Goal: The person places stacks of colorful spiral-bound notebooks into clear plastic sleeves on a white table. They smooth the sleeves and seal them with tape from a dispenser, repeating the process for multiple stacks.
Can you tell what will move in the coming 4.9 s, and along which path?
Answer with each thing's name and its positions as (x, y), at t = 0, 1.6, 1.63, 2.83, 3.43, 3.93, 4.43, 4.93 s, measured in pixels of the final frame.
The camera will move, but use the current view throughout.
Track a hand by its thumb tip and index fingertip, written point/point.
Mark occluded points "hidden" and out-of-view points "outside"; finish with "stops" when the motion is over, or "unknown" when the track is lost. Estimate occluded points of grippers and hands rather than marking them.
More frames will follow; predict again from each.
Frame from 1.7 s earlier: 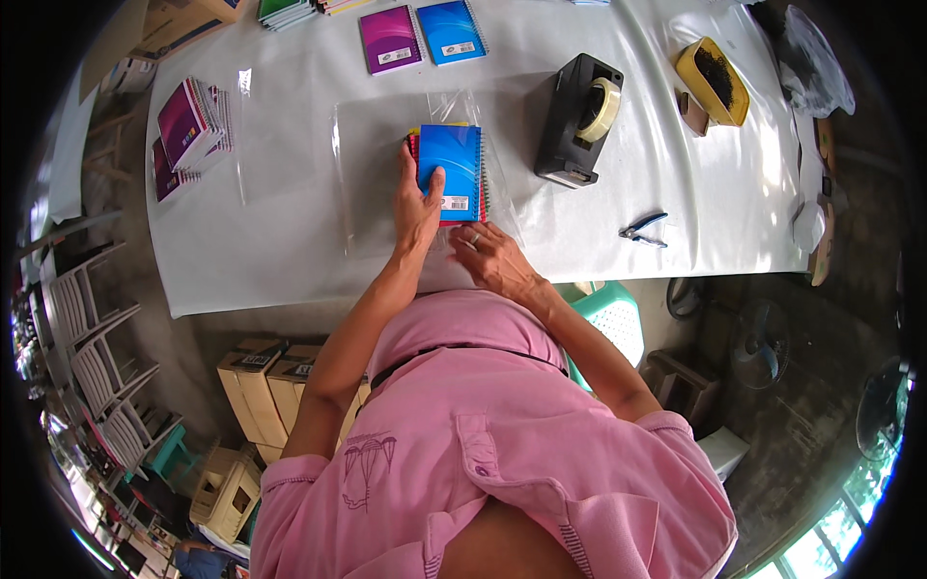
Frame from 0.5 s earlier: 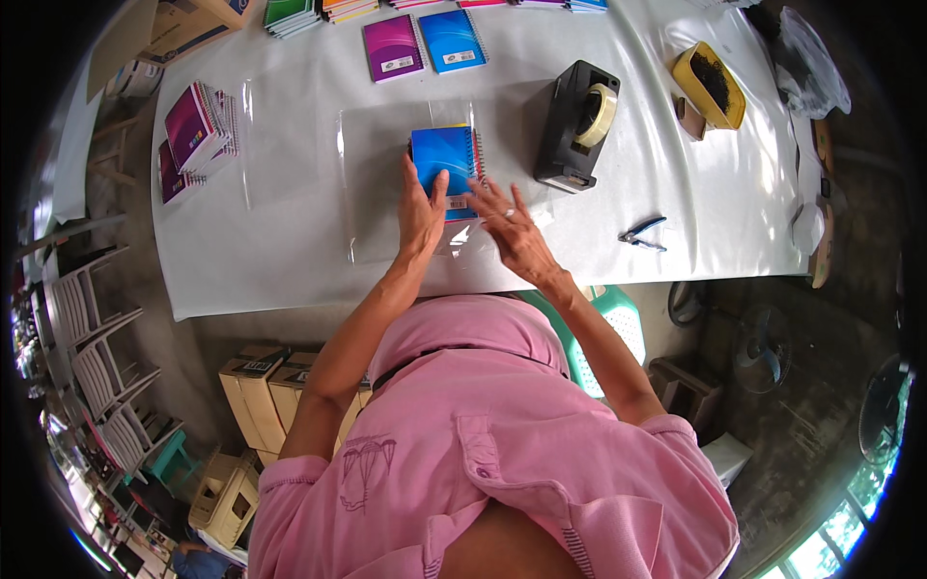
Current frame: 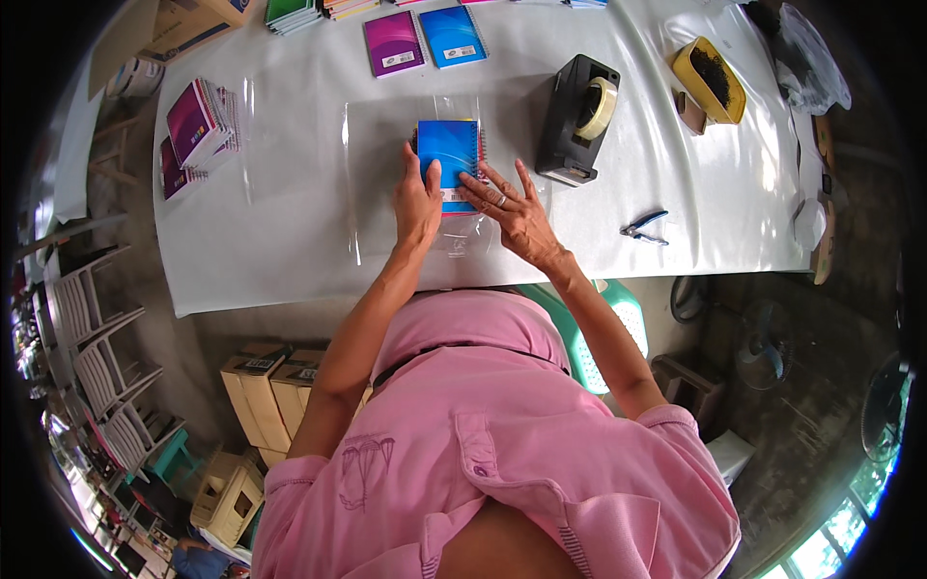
clear plastic sleeve: (452, 174) (429, 174) (429, 173) (424, 173) (449, 176) stops
left hand: (440, 161)/(406, 145) (406, 191)/(364, 167) (389, 199)/(348, 177) (384, 153)/(360, 135) (414, 149)/(467, 126) (436, 147)/(468, 144) (441, 159)/(471, 146) (434, 158)/(464, 142)
right hand: (504, 209)/(467, 186) (489, 203)/(462, 191) (490, 201)/(462, 191) (435, 167)/(446, 176) (438, 177)/(446, 177) (465, 203)/(451, 187) (473, 217)/(459, 196) (479, 206)/(461, 184)

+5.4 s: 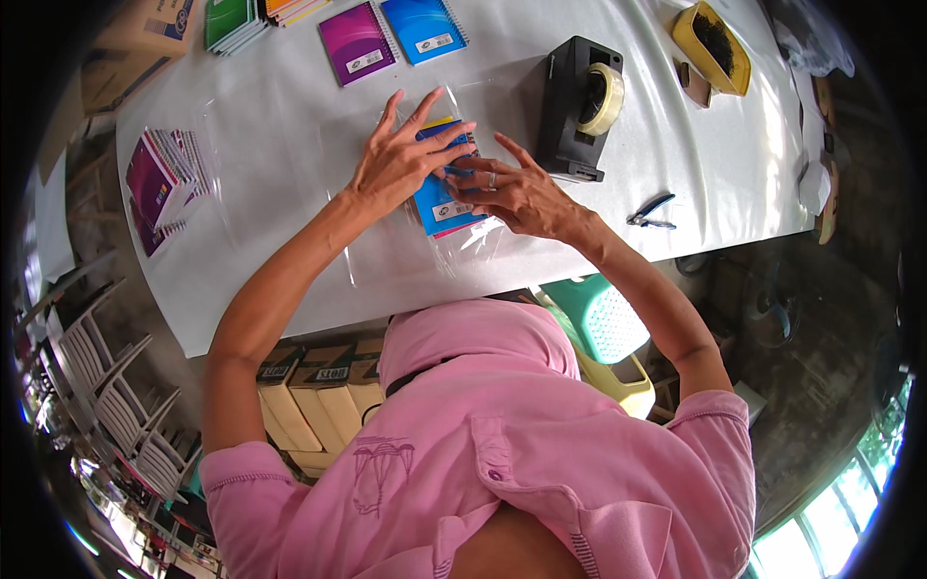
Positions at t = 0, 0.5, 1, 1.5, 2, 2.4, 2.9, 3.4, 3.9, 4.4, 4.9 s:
clear plastic sleeve: (449, 182) (446, 180) (449, 175) (451, 175) (453, 176) (454, 180) (455, 182) (450, 184) (451, 161) (446, 169) (445, 170)
left hand: (437, 163)/(468, 147) (433, 142)/(492, 87) (430, 149)/(493, 78) (434, 150)/(487, 71) (443, 147)/(484, 75) (446, 158)/(498, 94) (442, 157)/(492, 95) (435, 199)/(397, 156) (445, 200)/(393, 128) (425, 173)/(375, 115) (423, 156)/(369, 102)
right hand: (480, 211)/(456, 199) (585, 183)/(583, 171) (607, 172)/(593, 155) (494, 189)/(509, 177) (457, 176)/(470, 161) (457, 176)/(472, 166) (453, 174)/(479, 155) (452, 194)/(466, 127) (447, 204)/(468, 130) (462, 200)/(474, 118) (462, 162)/(468, 123)

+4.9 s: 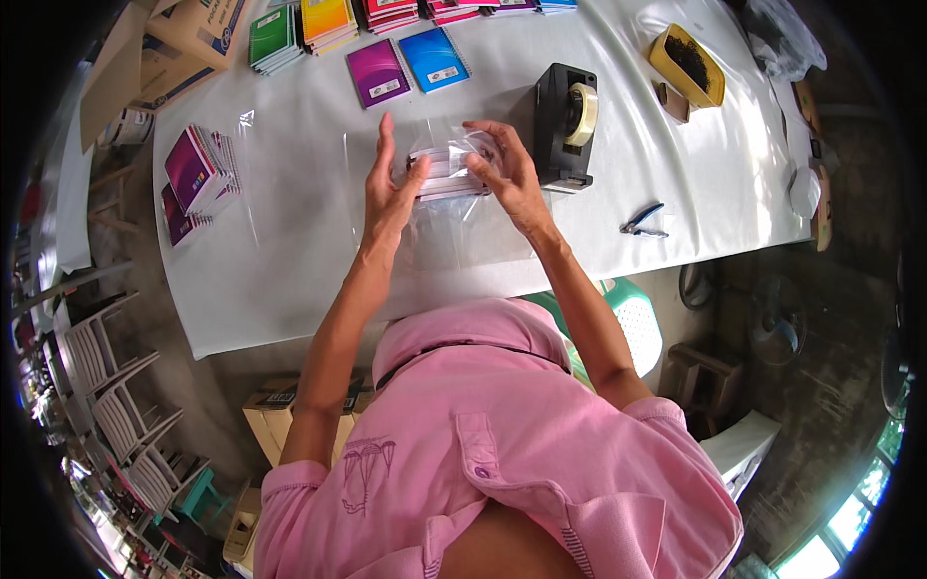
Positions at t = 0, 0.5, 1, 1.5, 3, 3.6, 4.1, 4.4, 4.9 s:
stack of spiral notebooks with blue and purple outer covers: (449, 172) (449, 167) (446, 158) (444, 155) (439, 153) (451, 157) stops
clear plastic sleeve: (450, 172) (450, 168) (448, 162) (445, 161) (439, 152) (451, 156) (453, 159) (458, 159) (450, 160)
left hand: (432, 159)/(388, 117) (436, 200)/(389, 135) (428, 159)/(394, 129) (418, 170)/(383, 130) (431, 160)/(434, 135) (426, 181)/(444, 148) (418, 185)/(453, 151) stops
right hand: (464, 164)/(470, 134) (459, 212)/(481, 135) (457, 177)/(474, 123) (482, 162)/(494, 121) (463, 156)/(462, 141) (463, 155)/(455, 147) (574, 162)/(573, 172) (582, 198)/(579, 194) (451, 178)/(452, 201)

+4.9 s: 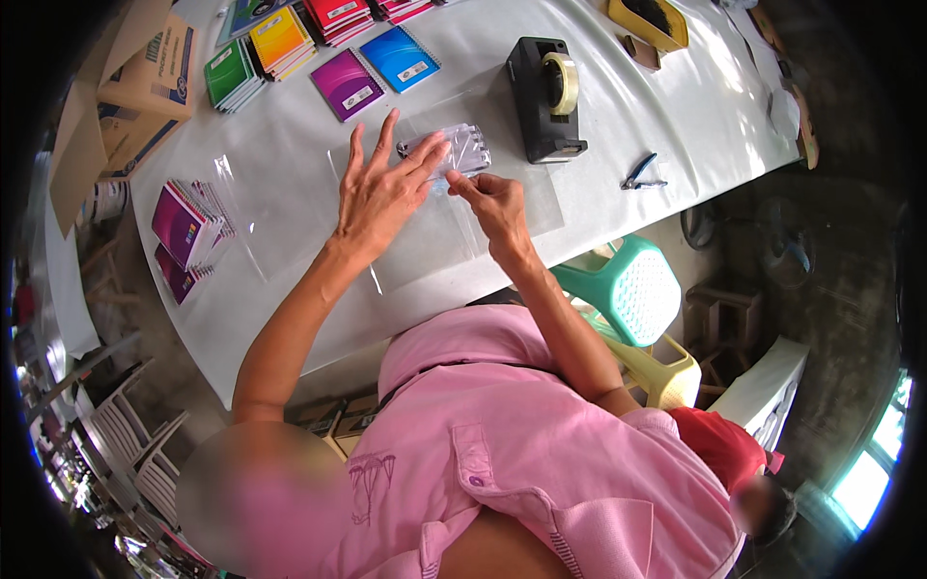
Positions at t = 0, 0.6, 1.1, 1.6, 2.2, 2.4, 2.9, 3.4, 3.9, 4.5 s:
stack of spiral notebooks with blue and purple outer covers: (445, 153) (446, 161) (434, 145) (444, 140) (444, 140) (444, 140) (439, 142) (438, 139) (436, 136) (442, 132)
clear plastic sleeve: (445, 153) (446, 161) (438, 144) (447, 140) (447, 140) (447, 140) (440, 141) (438, 138) (437, 134) (442, 131)
left hand: (421, 183)/(444, 143) (476, 172)/(490, 95) (423, 161)/(364, 110) (363, 117)/(363, 103) (369, 126)/(367, 101) (390, 183)/(380, 142) (418, 186)/(418, 143) (418, 186)/(428, 147) (425, 170)/(431, 143) (425, 179)/(436, 144)
right hand: (449, 171)/(454, 194) (429, 205)/(410, 212) (463, 186)/(477, 117) (531, 80)/(499, 84) (485, 95)/(461, 96) (496, 159)/(482, 125) (472, 180)/(462, 132) (482, 109)/(453, 98) (455, 172)/(453, 144) (460, 186)/(465, 159)

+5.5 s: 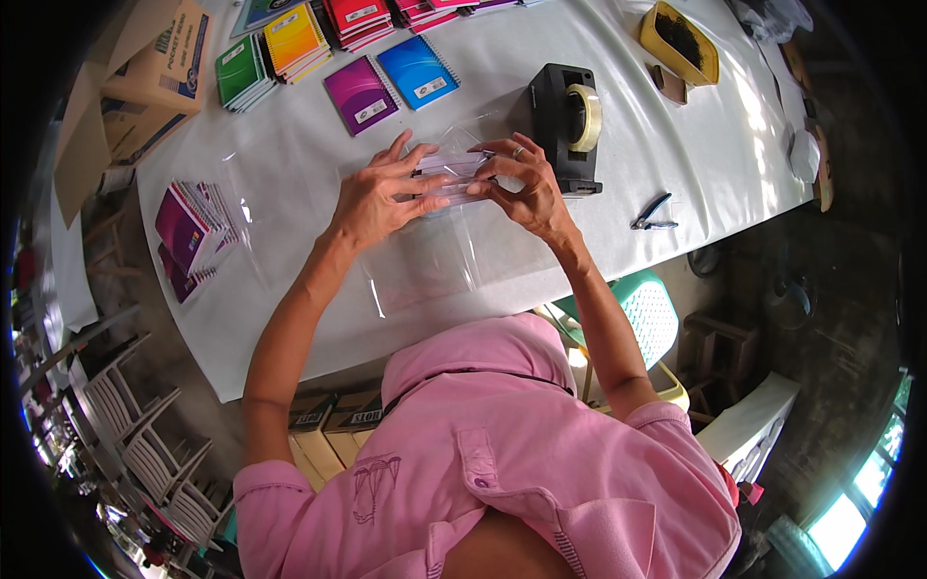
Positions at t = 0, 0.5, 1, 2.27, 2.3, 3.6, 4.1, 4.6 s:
stack of spiral notebooks with blue and purple outer covers: (452, 177) (452, 177) (449, 173) (454, 191) (454, 191) (458, 194) stops
clear plastic sleeve: (452, 175) (453, 171) (449, 173) (454, 183) (455, 184) (459, 194) stops
left hand: (435, 202)/(441, 179) (437, 197)/(437, 130) (427, 215)/(441, 182) (440, 188)/(450, 167) (440, 188)/(451, 167) (421, 221)/(464, 187) (425, 221)/(463, 189) (441, 224)/(465, 183)
right hand: (471, 193)/(479, 180) (488, 193)/(498, 147) (468, 223)/(467, 178) (465, 182)/(465, 173) (466, 183)/(465, 173) (592, 170)/(583, 171) (559, 222)/(559, 226) (463, 227)/(460, 242)

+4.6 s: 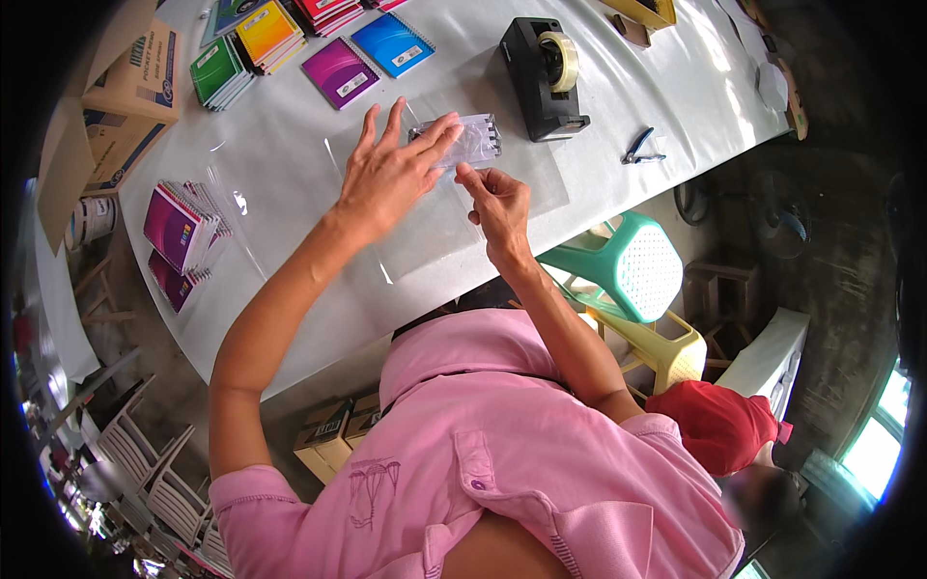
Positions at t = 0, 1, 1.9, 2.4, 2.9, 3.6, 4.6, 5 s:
stack of spiral notebooks with blue and purple outer covers: (456, 142) (250, 169) (176, 223) stops
clear plastic sleeve: (456, 142) (250, 169) (176, 223) stops
pink spiral notebook: hidden outside outside outside outside outside (283, 77) (259, 71)
red spiral notebook: (324, 6) (324, 6) (324, 6) (324, 6) (324, 6) (324, 6) outside (282, 112)
left hand: (437, 170)/(455, 125) (134, 299)/(126, 294) (176, 244)/(144, 240) (348, 84)/(330, 45) (372, 15)/outside (372, 0)/outside (246, 76)/(274, 69) (244, 103)/(268, 89)
right hand: (459, 168)/(459, 187) (248, 158)/(262, 143) (432, 120)/(413, 114) outside outside outside outside (258, 33)/(265, 19)

